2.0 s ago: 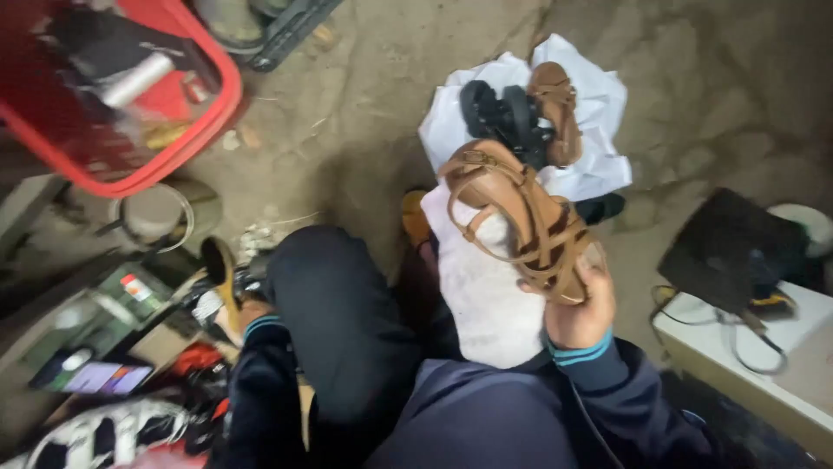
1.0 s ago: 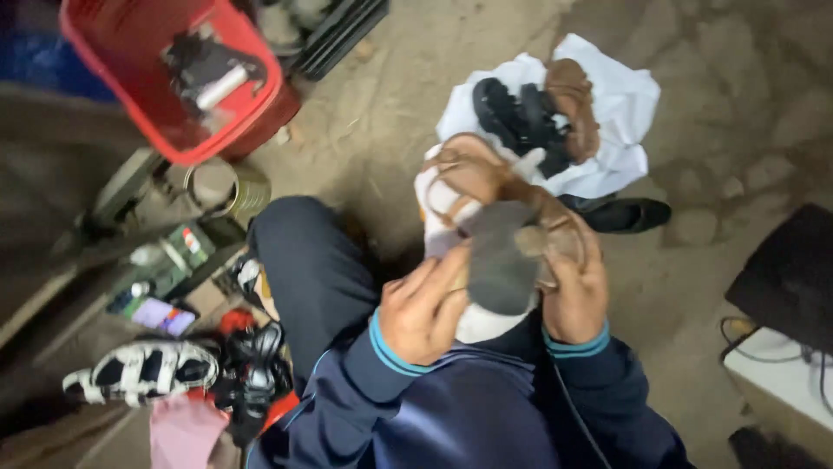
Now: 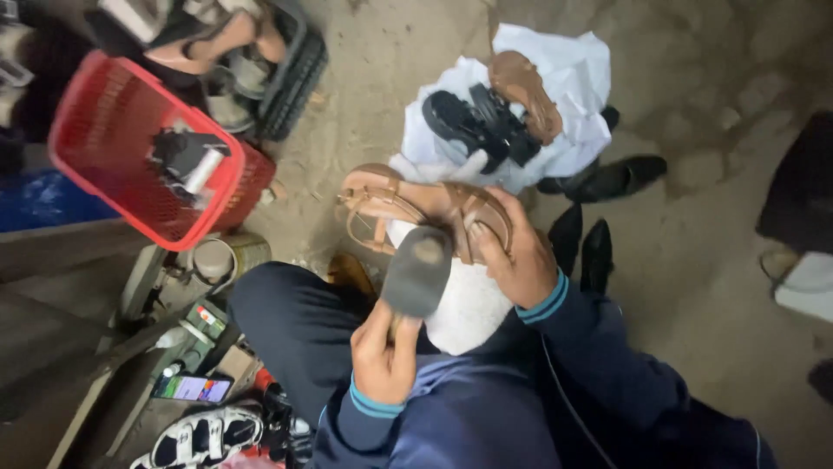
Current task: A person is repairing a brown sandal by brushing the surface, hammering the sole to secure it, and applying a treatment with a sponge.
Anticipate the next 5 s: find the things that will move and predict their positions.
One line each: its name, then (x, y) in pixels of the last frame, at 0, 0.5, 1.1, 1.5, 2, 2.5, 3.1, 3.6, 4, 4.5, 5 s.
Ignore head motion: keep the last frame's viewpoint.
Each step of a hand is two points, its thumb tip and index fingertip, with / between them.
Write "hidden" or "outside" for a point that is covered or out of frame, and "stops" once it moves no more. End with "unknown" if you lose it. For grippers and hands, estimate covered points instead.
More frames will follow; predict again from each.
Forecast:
brown strappy sandal: (429, 208) (430, 210) (412, 210) (405, 215) (399, 214) (399, 211) (407, 215) stops
rubber mallet with wooden handle: (415, 276) (425, 279) (428, 292) (430, 255) (419, 273) (432, 239) (429, 233) (431, 234) (430, 234) (433, 238) (438, 228)
left hand: (415, 309)/(412, 276) (422, 311)/(422, 290) (423, 326)/(421, 294) (409, 298)/(408, 270) (407, 297)/(421, 288) (418, 283)/(404, 241) (423, 273)/(409, 232) (424, 274)/(411, 235) (425, 273)/(411, 234) (423, 279)/(411, 238) (425, 272)/(414, 234)
right hand: (484, 229)/(492, 189) (485, 226)/(487, 190) (482, 235)/(477, 197) (478, 244)/(475, 200) (477, 241)/(472, 201) (478, 234)/(478, 195) (523, 227)/(511, 218) (520, 234)/(517, 235) (506, 240)/(515, 244) (476, 245)/(485, 205) (473, 242)/(479, 198)

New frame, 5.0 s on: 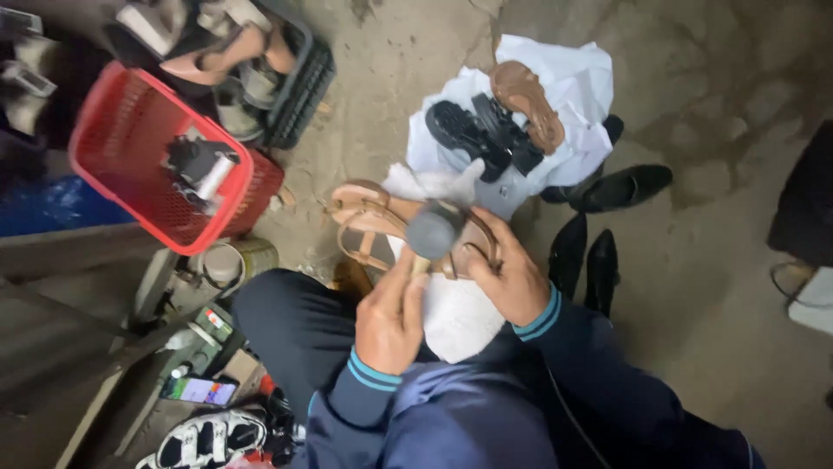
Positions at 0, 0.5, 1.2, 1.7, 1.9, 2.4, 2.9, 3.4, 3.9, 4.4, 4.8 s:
brown strappy sandal: (401, 224) (431, 234) (431, 240) (470, 251) (463, 252) (465, 258) (468, 265) (466, 262) (464, 259) (465, 256) (461, 248)
rubber mallet with wooden handle: (431, 237) (451, 247) (449, 267) (436, 269) (418, 252) (407, 246) (355, 248) (365, 240) (389, 237) (347, 247) (353, 258)
left hand: (418, 281)/(407, 243) (424, 292)/(417, 248) (420, 304)/(415, 263) (412, 308)/(412, 257) (405, 298)/(392, 253) (386, 296)/(375, 258) (355, 294)/(368, 289) (360, 293)/(345, 248) (378, 290)/(364, 249) (357, 296)/(345, 262) (347, 304)/(351, 330)
right hand: (468, 251)/(474, 207) (504, 255)/(504, 213) (501, 255)/(489, 215) (510, 260)/(497, 223) (510, 264)/(503, 222) (512, 267)/(510, 222) (515, 273)/(509, 229) (518, 274)/(513, 231) (515, 270)/(508, 228) stops

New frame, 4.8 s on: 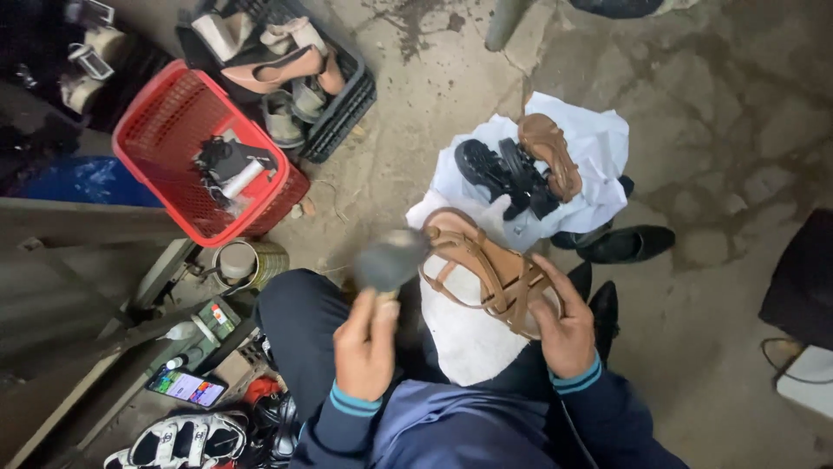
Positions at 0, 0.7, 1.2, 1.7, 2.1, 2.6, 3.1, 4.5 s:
brown strappy sandal: (489, 271) (483, 259) (481, 253) (475, 242) (477, 238) (473, 243) stops
rubber mallet with wooden handle: (388, 266) (443, 302) (442, 291) (440, 279) (445, 274) (441, 272) (430, 281) (450, 271)
left hand: (376, 308)/(375, 336) (426, 328)/(423, 290) (425, 321)/(419, 283) (430, 312)/(417, 276) (426, 315)/(424, 281) (431, 301)/(416, 266) (428, 309)/(422, 280) (446, 299)/(433, 268)
right hand: (533, 296)/(538, 261) (527, 282)/(528, 248) (524, 278)/(525, 244) (513, 261)/(514, 227) (514, 261)/(511, 228) (510, 268)/(513, 228) (498, 275)/(507, 232) (441, 209)/(460, 166)

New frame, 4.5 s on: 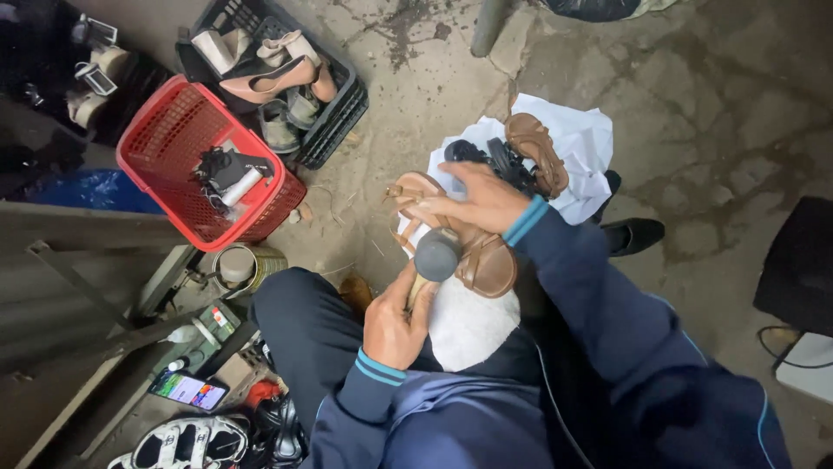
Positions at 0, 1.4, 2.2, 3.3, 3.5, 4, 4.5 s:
brown strappy sandal: (458, 234) (474, 197) (481, 193) (497, 186) (499, 184) (495, 196) (484, 217)
rubber mallet with wooden handle: (436, 259) (415, 267) (427, 275) (423, 272) (429, 259) (432, 259) (411, 258)
left hand: (433, 285)/(420, 257) (413, 293)/(407, 265) (420, 299)/(411, 268) (415, 297)/(406, 265) (420, 289)/(412, 257) (419, 287)/(413, 255) (410, 288)/(403, 264)
right hand: (425, 199)/(444, 161) (485, 167)/(510, 137) (501, 169)/(535, 138) (529, 160)/(541, 132) (533, 165)/(546, 134) (549, 170)/(552, 147) (529, 224)/(547, 197)

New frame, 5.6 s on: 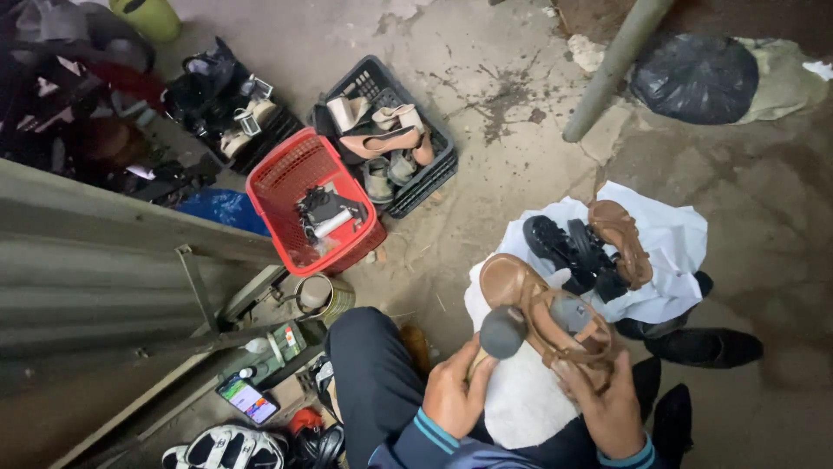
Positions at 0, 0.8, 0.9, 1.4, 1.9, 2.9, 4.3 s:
brown strappy sandal: (547, 319) (533, 314) (531, 318) (530, 315) (521, 310) (528, 306) (511, 305)
rubber mallet with wooden handle: (500, 335) (492, 326) (483, 331) (486, 332) (472, 330) (482, 345) (489, 367)
left hand: (488, 361)/(484, 331) (475, 357)/(464, 379) (480, 354)/(478, 366) (480, 361)/(470, 344) (471, 357)/(462, 378) (470, 362)/(473, 382) (489, 385)/(486, 397)
right hand: (569, 361)/(587, 341) (527, 371)/(561, 331) (527, 370)/(566, 320) (528, 369)/(566, 318) (514, 366)/(538, 311) (523, 369)/(561, 317) (507, 359)/(538, 311)

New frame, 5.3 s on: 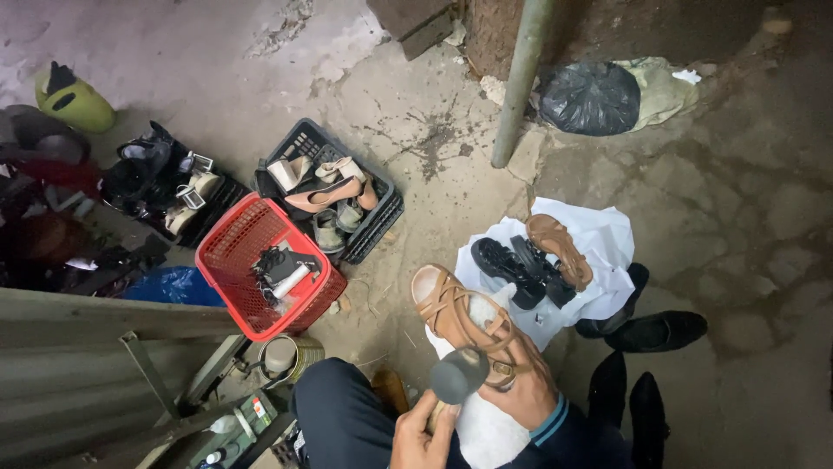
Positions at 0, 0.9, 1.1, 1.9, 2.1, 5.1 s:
rubber mallet with wooden handle: (457, 379) (448, 385) (450, 382) (319, 391) hidden hidden
wooden shoe brush: hidden hidden hidden hidden (317, 406) (252, 419)
left hand: (457, 406)/(460, 410) (450, 411)/(449, 417) (450, 402)/(429, 428) (327, 412)/(314, 400) (344, 436)/(340, 439) (306, 414)/(289, 417)
right hand: (478, 383)/(496, 327) (477, 377)/(492, 325) (473, 378)/(489, 328) (473, 379)/(490, 329) (477, 380)/(508, 314) (479, 372)/(512, 317)

